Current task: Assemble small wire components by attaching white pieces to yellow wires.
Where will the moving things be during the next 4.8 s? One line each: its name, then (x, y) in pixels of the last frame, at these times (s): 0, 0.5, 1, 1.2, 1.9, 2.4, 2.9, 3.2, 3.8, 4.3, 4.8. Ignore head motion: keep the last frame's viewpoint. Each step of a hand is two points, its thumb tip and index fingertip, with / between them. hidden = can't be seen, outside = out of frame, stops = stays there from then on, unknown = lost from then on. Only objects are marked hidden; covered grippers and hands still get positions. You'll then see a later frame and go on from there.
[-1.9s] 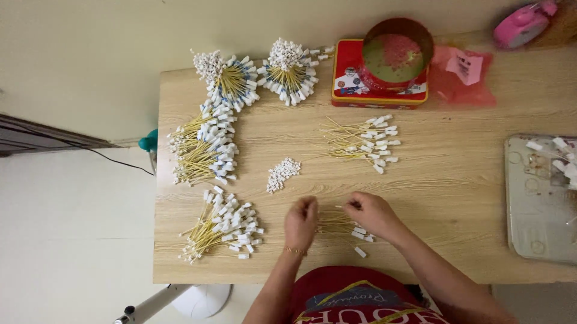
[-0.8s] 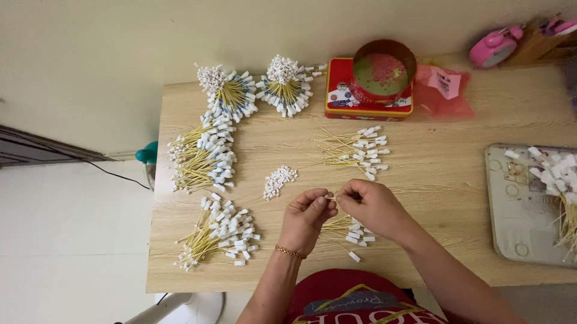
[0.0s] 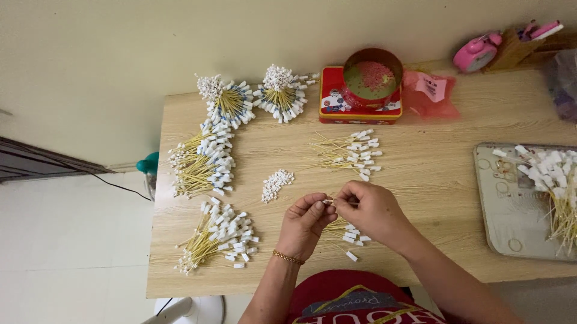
yellow wire with white connector: (337, 202) (337, 204) (328, 208) (327, 209) (330, 221) hidden hidden hidden hidden hidden hidden
yellow wire with white connector: hidden hidden hidden hidden (348, 161) (346, 187) (336, 188) (328, 194) (329, 195) (330, 200) (332, 213)
left hand: (319, 203)/(322, 197) (323, 205)/(327, 200) (315, 210)/(320, 207) (315, 214)/(318, 212) (308, 212)/(308, 205) (347, 191)/(346, 188) (316, 198)/(317, 196) (319, 202)/(320, 197) (316, 199)/(320, 195) (319, 201)/(320, 200) (268, 205)/(262, 201)
right hand: (337, 204)/(341, 202) (335, 205)/(338, 204) (323, 208)/(325, 210) (322, 211)/(325, 213) (372, 164)/(368, 155) (359, 183)/(364, 178) (344, 193)/(346, 174) (327, 196)/(330, 194) (330, 198)/(332, 199) (329, 201)/(331, 202) (339, 207)/(343, 210)

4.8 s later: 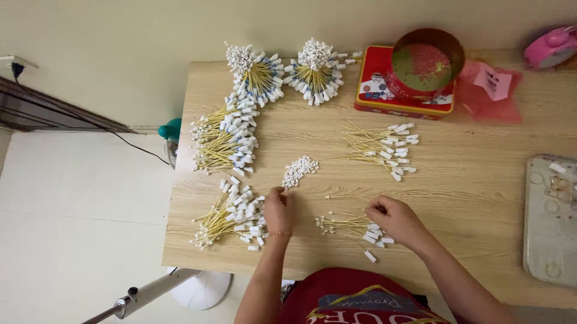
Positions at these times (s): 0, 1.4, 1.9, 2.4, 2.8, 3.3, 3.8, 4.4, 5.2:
yellow wire with white connector: (359, 216) (371, 216) (370, 217) (371, 217) (370, 215) (370, 213) (370, 213) (370, 214) (371, 219)
small white plastic piece: (285, 189) (360, 215) stops
left hand: (290, 195)/(284, 191) (352, 216)/(358, 211) (351, 214)/(358, 209) (351, 214)/(358, 211) (351, 213)/(356, 210) (353, 215)/(359, 213) (353, 213)/(358, 215) (350, 211)/(357, 210) (350, 213)/(352, 204)
right hand: (367, 211)/(370, 213) (372, 216)/(372, 219) (373, 219)/(375, 222) (373, 218)/(376, 220) (372, 215)/(373, 221) (369, 216)/(373, 219) (370, 216)/(374, 218) (372, 216)/(374, 217) (370, 223)/(375, 222)

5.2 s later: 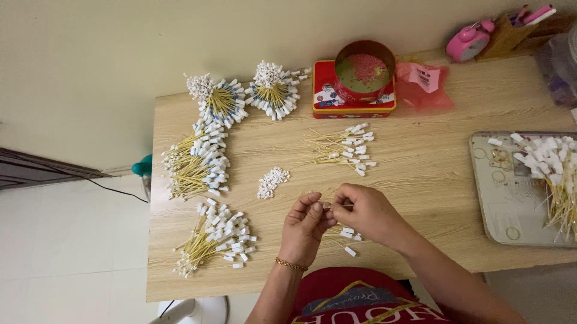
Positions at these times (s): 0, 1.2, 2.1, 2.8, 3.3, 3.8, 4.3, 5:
yellow wire with white connector: hidden hidden (340, 188) (329, 202) stops
left hand: (317, 206)/(318, 197) (317, 213)/(317, 207) (341, 192)/(335, 182) (320, 204)/(321, 205) (316, 205)/(317, 201) (312, 203)/(316, 201) (314, 206)/(314, 205) (273, 193)/(270, 194)
right hand: (333, 210)/(338, 209) (328, 211)/(331, 212) (354, 195)/(353, 181) (325, 207)/(322, 200) (326, 204)/(326, 197) (327, 200)/(328, 201) (325, 204)/(327, 203) (332, 200)/(334, 201)

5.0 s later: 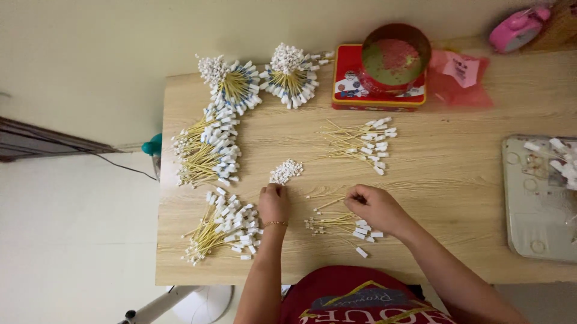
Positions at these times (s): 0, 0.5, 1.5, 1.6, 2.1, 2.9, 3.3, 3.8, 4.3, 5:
yellow wire with white connector: (339, 201) (340, 204) (354, 209) (354, 209) (354, 209) (341, 201) (341, 201) hidden hidden hidden
yellow wire with white connector: hidden hidden hidden hidden hidden hidden (356, 155) (358, 189) (351, 202) (346, 205)
left hand: (283, 187)/(279, 188) (289, 191)/(286, 192) (329, 208)/(335, 202) (330, 208)/(335, 203) (330, 209)/(334, 203) (315, 213)/(313, 208) (317, 213)/(316, 206) (357, 195)/(352, 185) (326, 208)/(325, 209) (329, 207)/(332, 203)
right hand: (347, 203)/(348, 204) (348, 206)/(351, 209) (353, 212)/(357, 213) (353, 215)/(357, 216) (352, 214)/(355, 213) (374, 180)/(373, 176) (378, 162)/(379, 154) (374, 194)/(379, 185) (370, 207)/(374, 188) (346, 209)/(348, 207)

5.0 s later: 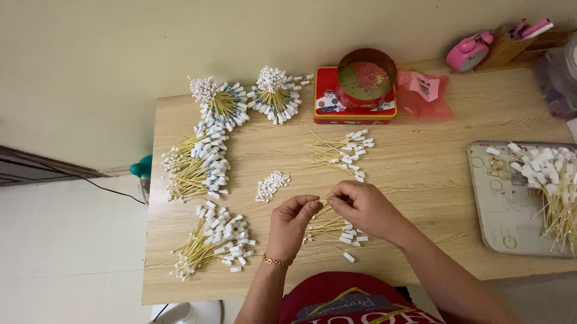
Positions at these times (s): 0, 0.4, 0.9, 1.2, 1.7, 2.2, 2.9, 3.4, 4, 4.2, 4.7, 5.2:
yellow wire with white connector: (330, 201) (329, 200) (329, 212) (323, 207) (329, 202) (336, 208) (337, 208) hidden hidden hidden hidden hidden
yellow wire with white connector: hidden hidden hidden hidden hidden hidden hidden (335, 164) (336, 174) (340, 195) (333, 198) (327, 201)
small white plastic piece: hidden hidden hidden hidden (312, 204) (323, 210) (329, 209) hidden hidden hidden hidden hidden
left hand: (315, 205)/(318, 201) (314, 204)/(317, 202) (283, 204)/(279, 201) (265, 199)/(264, 199) (310, 207)/(308, 206) (318, 214)/(319, 208) (324, 215)/(326, 210) (299, 222)/(299, 217) (324, 198)/(318, 181) (338, 195)/(334, 184) (318, 206)/(316, 205) (315, 207)/(314, 204)
right hand: (330, 203)/(332, 202) (330, 202)/(331, 205) (335, 211)/(335, 211) (332, 207)/(334, 208) (332, 204)/(333, 208) (337, 212)/(337, 213) (335, 212)/(338, 212) (353, 188)/(354, 183) (355, 182)/(361, 175) (353, 198)/(358, 185) (343, 203)/(341, 187) (326, 204)/(323, 205)

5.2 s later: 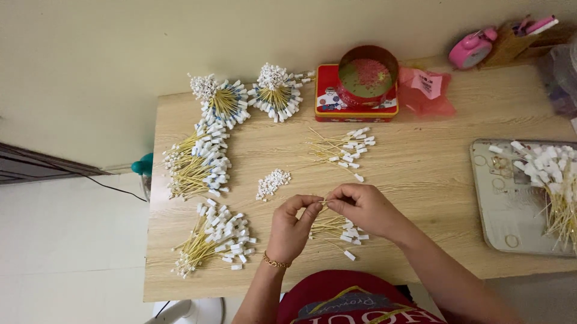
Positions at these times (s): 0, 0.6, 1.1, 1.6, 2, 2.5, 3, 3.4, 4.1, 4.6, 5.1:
yellow wire with white connector: (332, 200) (330, 212) (330, 201) (338, 204) (343, 206) (342, 207) (326, 208) hidden hidden hidden hidden
yellow wire with white connector: (340, 166) (340, 166) (340, 166) (340, 166) (340, 166) (340, 166) (340, 166) (344, 167) (345, 195) (332, 205) (331, 203)
small white plastic piece: hidden hidden hidden (320, 202) (326, 206) (331, 208) hidden hidden hidden hidden hidden
left hand: (319, 206)/(319, 203) (278, 207)/(277, 200) (285, 200)/(283, 198) (317, 207)/(320, 201) (320, 210)/(324, 204) (324, 211)/(327, 206) (310, 218)/(312, 215) (303, 218)/(303, 211) (330, 204)/(330, 202) (322, 208)/(323, 208) (317, 209)/(320, 204)
right hand: (331, 203)/(328, 204) (336, 214)/(339, 215) (335, 201)/(337, 204) (337, 208)/(340, 207) (339, 209)/(343, 206) (338, 212)/(341, 205) (330, 208)/(331, 208) (358, 181)/(361, 174) (369, 199)/(365, 189) (331, 207)/(331, 201) (332, 206)/(333, 206)

